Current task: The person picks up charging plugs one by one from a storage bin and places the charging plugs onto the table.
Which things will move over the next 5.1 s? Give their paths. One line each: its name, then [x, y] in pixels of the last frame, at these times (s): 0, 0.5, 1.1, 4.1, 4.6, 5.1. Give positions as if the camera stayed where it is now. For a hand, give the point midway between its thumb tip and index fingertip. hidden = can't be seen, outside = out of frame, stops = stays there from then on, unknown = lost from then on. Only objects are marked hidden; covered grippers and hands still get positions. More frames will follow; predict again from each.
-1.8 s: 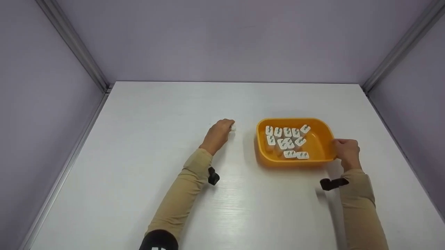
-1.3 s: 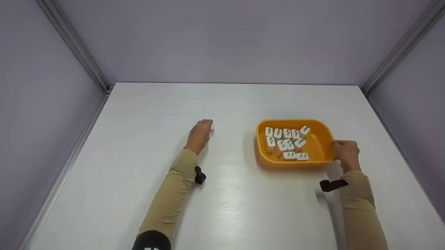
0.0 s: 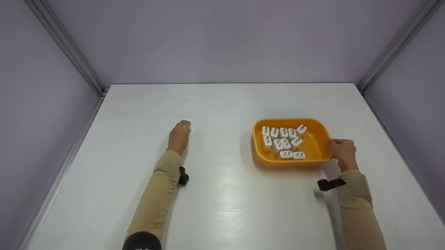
left hand: [190, 126] [189, 125] [197, 126] [269, 139] stops

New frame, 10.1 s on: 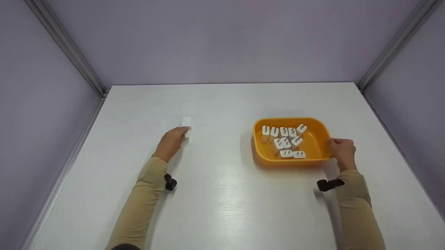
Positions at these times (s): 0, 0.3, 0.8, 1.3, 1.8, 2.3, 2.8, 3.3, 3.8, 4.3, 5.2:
white charging plug: [186, 122] [186, 122] [186, 122] [187, 118] [188, 115] [188, 110] [187, 105] stops
white charging plug: [186, 134] [186, 136] [186, 136] [187, 132] [188, 127] [188, 122] [187, 118] stops
left hand: [187, 132] [187, 135] [188, 136] [189, 134] [189, 130] [188, 126] [190, 123] [193, 123] [191, 122] [192, 121] [210, 125]

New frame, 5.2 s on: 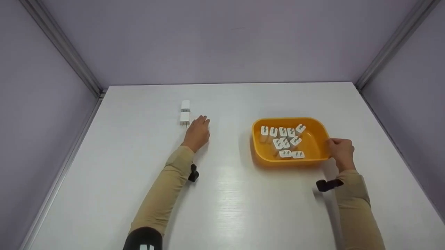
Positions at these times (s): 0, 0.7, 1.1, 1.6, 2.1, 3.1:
left hand: [209, 125] [241, 130] [259, 132] [267, 133] [267, 131] [268, 135]

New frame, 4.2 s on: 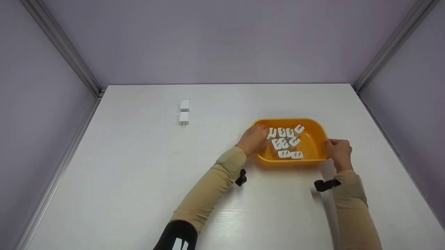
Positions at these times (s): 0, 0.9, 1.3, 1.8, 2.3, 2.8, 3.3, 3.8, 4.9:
white charging plug: [269, 134] [263, 129] [256, 127] [248, 128] [232, 127] [214, 127] [200, 130] [193, 132] [185, 131]
left hand: [267, 135] [263, 127] [258, 124] [249, 125] [233, 124] [215, 125] [201, 129] [193, 131] [186, 135]

